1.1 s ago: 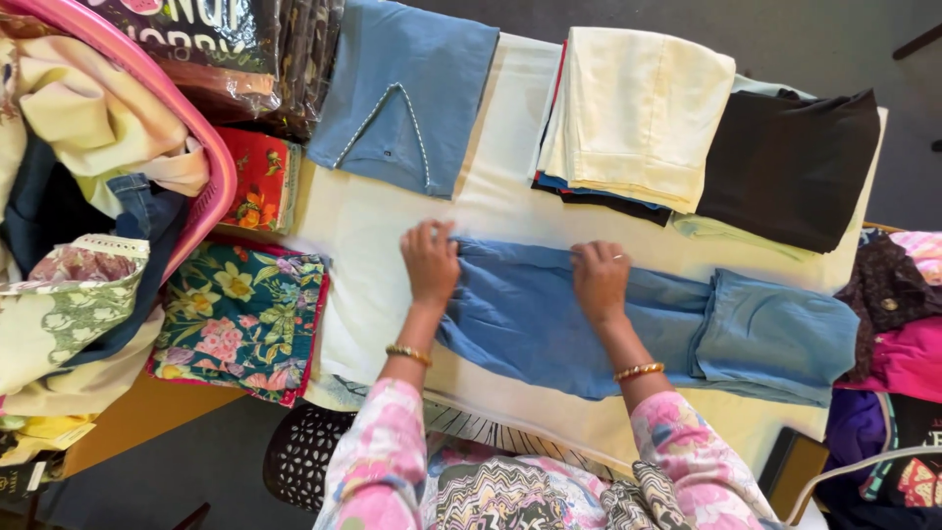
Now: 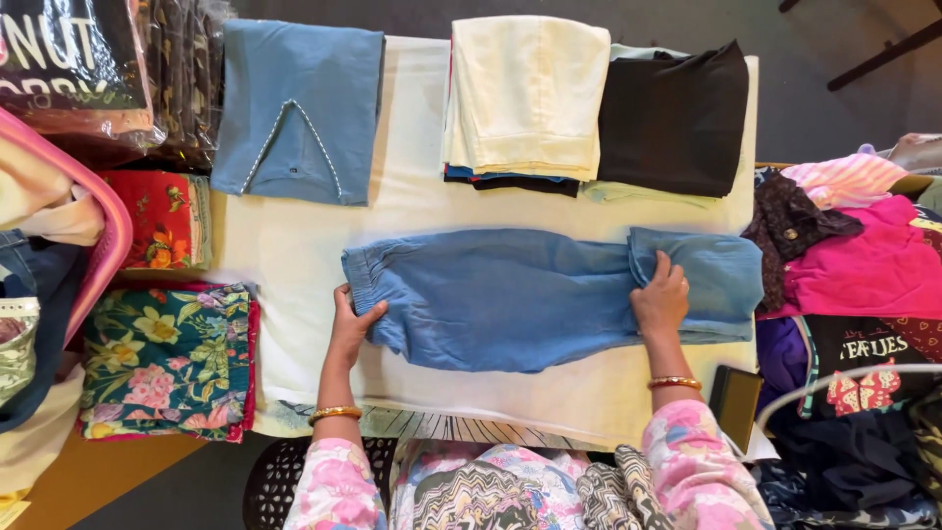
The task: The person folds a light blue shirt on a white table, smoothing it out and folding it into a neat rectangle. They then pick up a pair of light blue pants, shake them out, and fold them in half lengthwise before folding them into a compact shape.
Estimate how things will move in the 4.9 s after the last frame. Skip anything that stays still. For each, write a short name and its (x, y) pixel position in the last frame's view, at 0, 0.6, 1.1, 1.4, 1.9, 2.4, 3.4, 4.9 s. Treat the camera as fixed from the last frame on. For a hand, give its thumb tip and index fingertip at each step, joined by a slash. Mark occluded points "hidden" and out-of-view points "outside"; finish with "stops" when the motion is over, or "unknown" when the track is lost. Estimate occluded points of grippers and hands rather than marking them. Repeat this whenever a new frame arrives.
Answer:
light blue pants: (545, 297) (543, 300) (581, 296) (572, 289) (578, 280) (585, 276) (572, 282) (532, 285)
left hand: (385, 304)/(360, 288) (375, 308)/(350, 263) (305, 311)/(289, 261) (321, 296)/(302, 256) (539, 358)/(566, 335) (534, 329)/(544, 314) (410, 262)/(393, 228) (598, 257)/(625, 251)
right hand: (643, 287)/(662, 251) (681, 280)/(685, 271) (910, 277)/(909, 270) (859, 282)/(882, 273) (573, 227)/(569, 216) (559, 232)/(559, 207) (660, 258)/(684, 230) (644, 306)/(652, 271)

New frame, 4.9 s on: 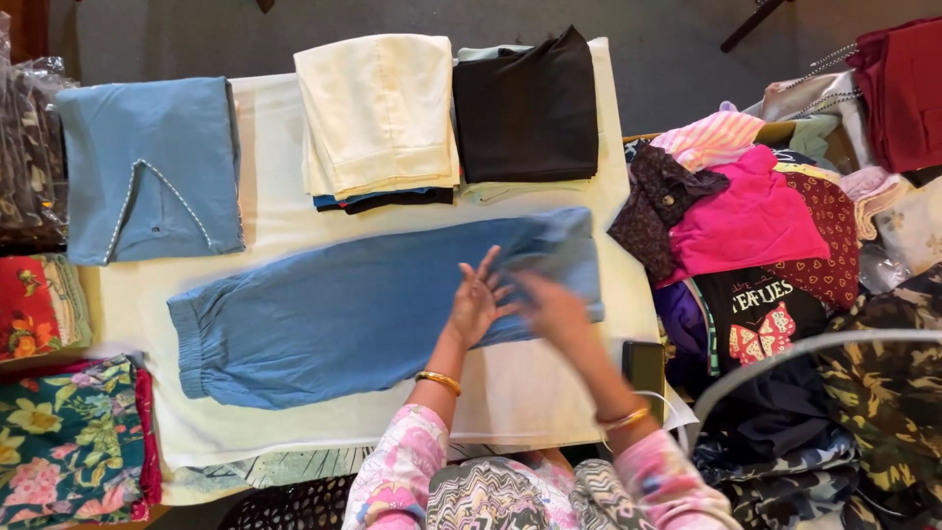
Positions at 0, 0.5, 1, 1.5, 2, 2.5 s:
light blue pants: (405, 306) (384, 306) (373, 309) (380, 306) stops
left hand: (465, 267)/(500, 255) (433, 309)/(416, 266) (416, 296)/(406, 264) (539, 264)/(544, 226) (411, 307)/(393, 283) (430, 315)/(408, 275)
right hand: (517, 307)/(517, 272) (511, 310)/(519, 282) (499, 329)/(504, 292) (496, 336)/(501, 297) (493, 340)/(498, 298) (506, 333)/(492, 310)

